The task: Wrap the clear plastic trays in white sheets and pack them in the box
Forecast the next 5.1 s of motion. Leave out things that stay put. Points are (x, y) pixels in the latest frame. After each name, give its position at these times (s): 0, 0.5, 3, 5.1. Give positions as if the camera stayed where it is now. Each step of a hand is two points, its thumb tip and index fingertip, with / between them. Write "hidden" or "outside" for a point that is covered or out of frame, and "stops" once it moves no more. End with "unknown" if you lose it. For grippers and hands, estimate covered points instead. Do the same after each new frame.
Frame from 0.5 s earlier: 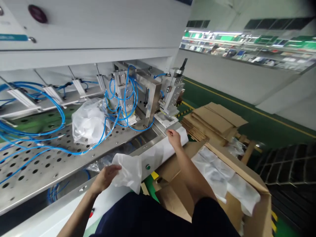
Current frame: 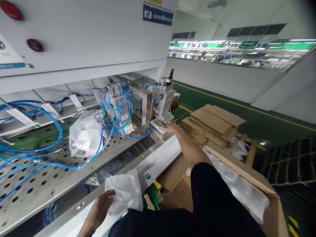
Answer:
white wrapping sheet: (124, 192) (124, 187) (174, 205) outside
left hand: (117, 198)/(117, 197) (114, 191)/(115, 188) (168, 220)/(176, 193) outside/(189, 221)
right hand: (164, 127)/(166, 128) (166, 129)/(166, 130) (192, 227)/(189, 226) outside

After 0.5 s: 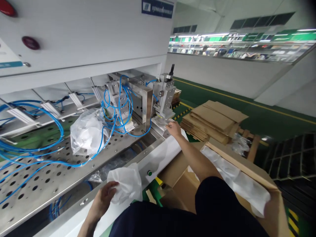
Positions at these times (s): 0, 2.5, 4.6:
white wrapping sheet: (125, 184) (175, 200) (193, 232)
left hand: (116, 187)/(117, 184) (169, 214)/(176, 188) (193, 231)/(190, 215)
right hand: (166, 126)/(167, 127) (193, 221)/(190, 220) outside

